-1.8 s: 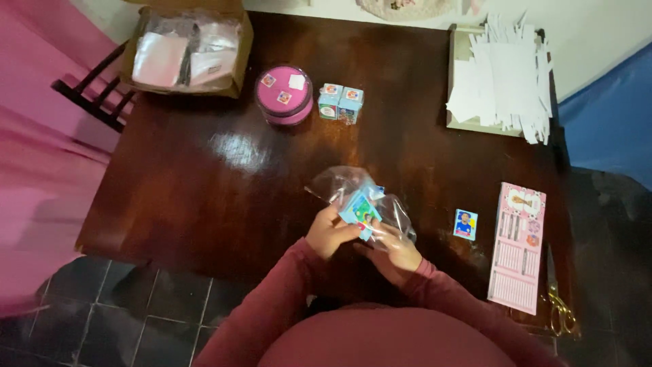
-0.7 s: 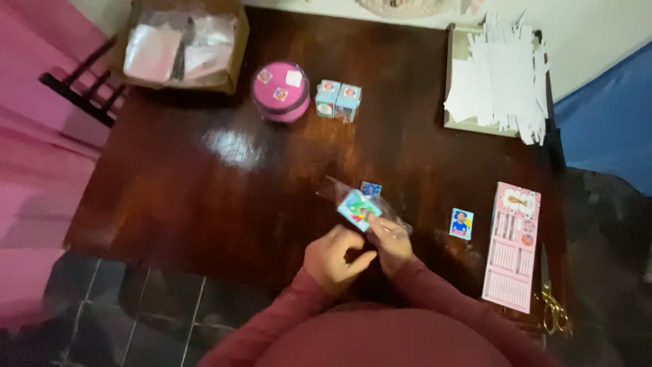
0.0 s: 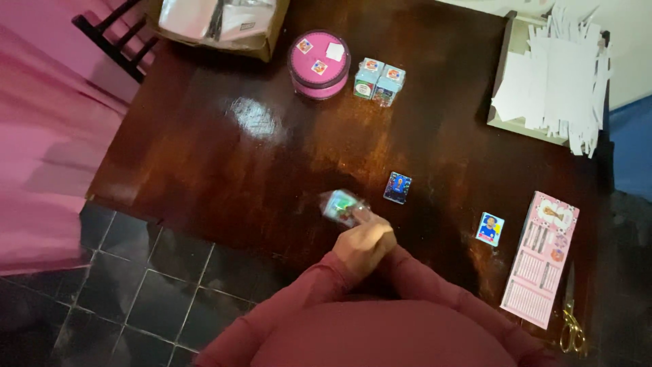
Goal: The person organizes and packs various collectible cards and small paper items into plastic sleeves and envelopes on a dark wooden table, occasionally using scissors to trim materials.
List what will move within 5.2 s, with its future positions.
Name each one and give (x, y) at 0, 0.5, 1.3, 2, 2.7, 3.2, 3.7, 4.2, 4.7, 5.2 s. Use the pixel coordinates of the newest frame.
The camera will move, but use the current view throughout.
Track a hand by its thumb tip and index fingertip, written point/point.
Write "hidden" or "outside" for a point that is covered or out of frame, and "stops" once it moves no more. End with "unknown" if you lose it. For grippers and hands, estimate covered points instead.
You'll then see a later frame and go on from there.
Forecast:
clear plastic bag: (348, 209) (357, 204) (337, 225) (380, 203) (381, 200) (368, 207) (376, 223) (346, 211) (355, 210) (355, 216)
stack of light blue cards with green picture: (342, 207) (349, 202) (330, 226) (365, 200) (380, 195) (365, 206) (354, 209) (344, 211) (339, 205) (351, 213)
left hand: (387, 244)/(388, 236) (369, 239)/(371, 236) (348, 214)/(348, 206) (388, 252)/(380, 248) (364, 235)/(364, 231) (371, 239)/(376, 224) (363, 220)/(362, 211) (381, 237)/(384, 230) (362, 232)/(365, 217) (361, 242)/(363, 232)
right hand: (366, 211)/(355, 205) (363, 211)/(354, 208) (347, 227)/(347, 214) (375, 210)/(376, 214) (391, 205)/(381, 204) (381, 215)/(368, 211) (361, 225)/(361, 214) (377, 224)/(376, 223) (374, 224)/(372, 227) (366, 219)/(368, 217)

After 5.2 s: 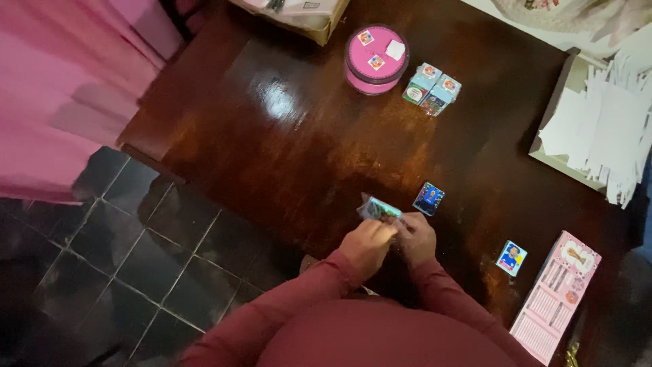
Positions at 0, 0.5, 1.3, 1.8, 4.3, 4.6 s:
left hand: (390, 242)/(395, 233) (383, 240)/(388, 236) (375, 197)/(374, 198) (380, 195)/(377, 190) (386, 198)/(389, 174) (404, 211)/(408, 193)
right hand: (393, 221)/(394, 219) (392, 224)/(397, 220) (372, 209)/(378, 218) (401, 224)/(399, 221) unknown

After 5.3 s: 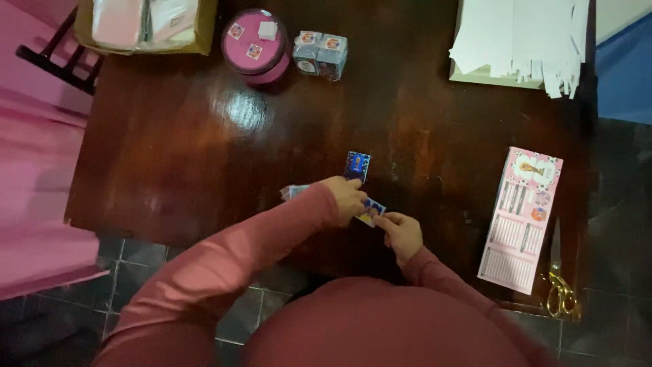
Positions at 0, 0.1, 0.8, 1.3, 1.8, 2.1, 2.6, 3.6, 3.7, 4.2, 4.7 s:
clear plastic bag: (304, 193) (305, 192) (316, 211) (310, 206) (312, 205) (315, 204) (315, 203) (304, 204) (302, 205) (294, 200) (304, 171)
stack of light blue cards with green picture: (296, 192) (296, 192) (296, 192) (296, 192) (296, 192) (296, 192) (296, 192) (296, 192) (296, 192) (296, 192) (304, 174)
dark blue shiny trophy cards: (357, 166) (357, 166) (357, 166) (357, 166) (354, 170) (371, 172) (358, 185) hidden hidden (299, 198) hidden
cards with blue-shirted soccer player: (371, 212) (370, 213) (315, 210) (304, 203) (304, 203) (304, 203) (304, 203) hidden hidden hidden hidden
left hand: (347, 219)/(353, 213) (348, 217)/(352, 211) (332, 200)/(336, 195) (328, 198)/(330, 198) (332, 194)/(333, 195) (331, 194)/(333, 196) (334, 194)/(337, 195) (327, 197)/(326, 196) (326, 198)/(325, 197) (303, 187)/(303, 188) (298, 190)/(302, 179)
right hand: (378, 217)/(376, 218) (375, 217)/(373, 219) (331, 204)/(327, 196) (351, 185)/(349, 178) (352, 191)/(365, 160) (371, 179)/(380, 171) (353, 187)/(353, 183) (319, 197)/(325, 194) (318, 197)/(324, 194) (318, 194)/(310, 188) (332, 183)/(321, 181)

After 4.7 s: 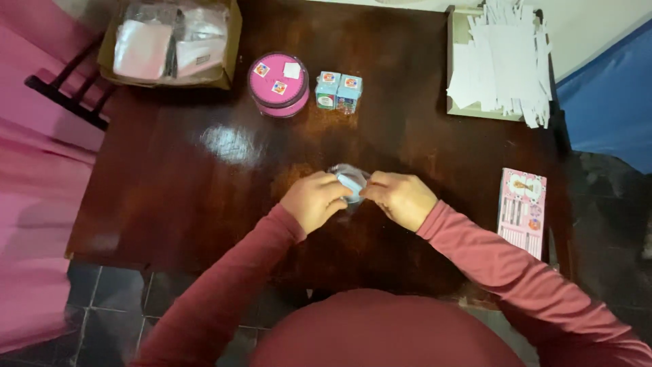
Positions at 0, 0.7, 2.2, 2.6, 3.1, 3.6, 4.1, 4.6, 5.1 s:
clear plastic bag: (349, 186) (372, 203) (333, 162) (331, 170) (340, 187) (341, 177) (388, 163) (397, 163) (391, 167)
stack of light blue cards with green picture: (349, 188) (365, 208) (351, 190) (355, 210) (355, 225) (354, 213) (370, 194) (375, 197) (377, 194)
dark blue shiny trophy cards: hidden hidden (356, 197) hidden hidden hidden (370, 205) (388, 201) (381, 202)
left hand: (343, 203)/(348, 192) (361, 202)/(359, 200) (349, 206)/(351, 174) (344, 208)/(351, 175) (351, 213)/(367, 191) (353, 219)/(343, 181) (362, 209)/(359, 183) (363, 207)/(359, 198) (363, 206)/(356, 201)
right hand: (373, 196)/(364, 194) (394, 200)/(394, 185) (370, 199)/(377, 193) (362, 219)/(366, 192) (362, 193)/(361, 188) (354, 205)/(366, 202) (381, 216)/(383, 185) (383, 210)/(382, 189) (377, 209)/(384, 190)

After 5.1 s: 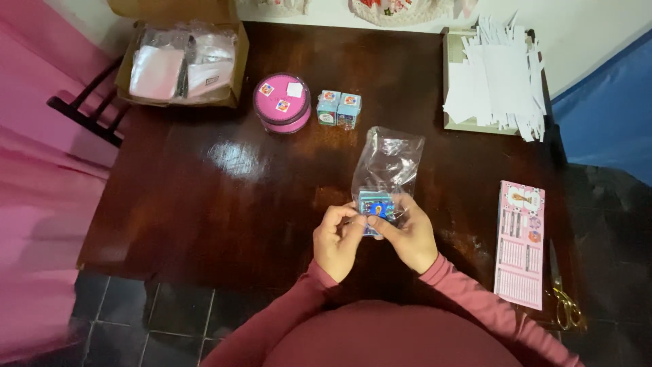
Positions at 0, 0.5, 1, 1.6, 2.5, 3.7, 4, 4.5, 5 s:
clear plastic bag: (386, 179) (363, 197) (358, 209) (355, 214) (359, 214) (334, 201) (349, 204) (356, 218) (347, 218)
stack of light blue cards with green picture: (374, 206) (361, 205) (355, 212) (347, 213) (352, 211) (361, 204) (369, 203) (369, 217) (360, 215)
dark blue shiny trophy cards: (377, 213) hidden hidden hidden hidden (359, 217) (365, 212) hidden hidden
left hand: (359, 217)/(354, 212) (350, 214)/(347, 197) (348, 222)/(347, 203) (348, 221)/(347, 204) (348, 222)/(345, 201) (347, 218)/(347, 197) (334, 205)/(337, 200) (329, 221)/(328, 217) (326, 220)/(326, 217)
right hand: (374, 220)/(380, 202) (358, 215)/(368, 199) (359, 225)/(368, 197) (357, 241)/(346, 209) (361, 239)/(365, 212) (381, 204)/(382, 199) (388, 198)/(388, 197) (384, 211)/(384, 209) (371, 227)/(368, 206)

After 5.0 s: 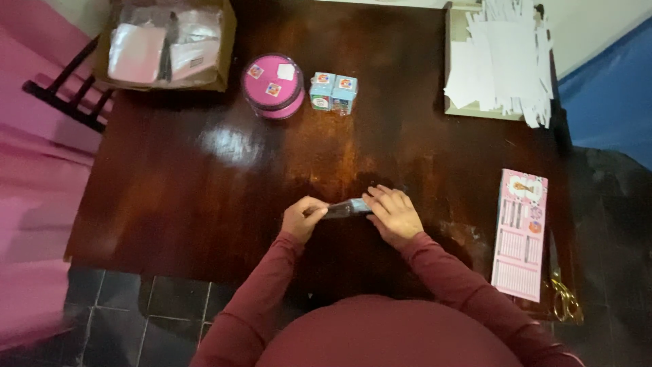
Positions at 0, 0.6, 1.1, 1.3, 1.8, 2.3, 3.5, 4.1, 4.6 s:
clear plastic bag: (346, 209) (370, 201) (372, 194) (373, 192) (374, 187) (366, 193) (379, 215) (376, 214) (373, 217)
stack of light blue cards with green picture: (360, 206) (366, 206) (370, 196) (371, 193) (374, 186) (363, 191) (395, 215) (393, 219) (393, 224)
left hand: (325, 210)/(325, 207) (363, 196)/(362, 198) (384, 217)/(375, 205) (393, 208)/(386, 196) (363, 218)/(357, 182) (365, 212)/(361, 190) (348, 211)/(350, 209) (344, 208)/(348, 212) (338, 207)/(344, 213)
right hand: (372, 218)/(368, 197) (368, 216)/(367, 194) (370, 218)/(374, 210) (374, 217)/(373, 207) (387, 191)/(381, 179) (380, 201)/(379, 170) (412, 213)/(411, 213) stops

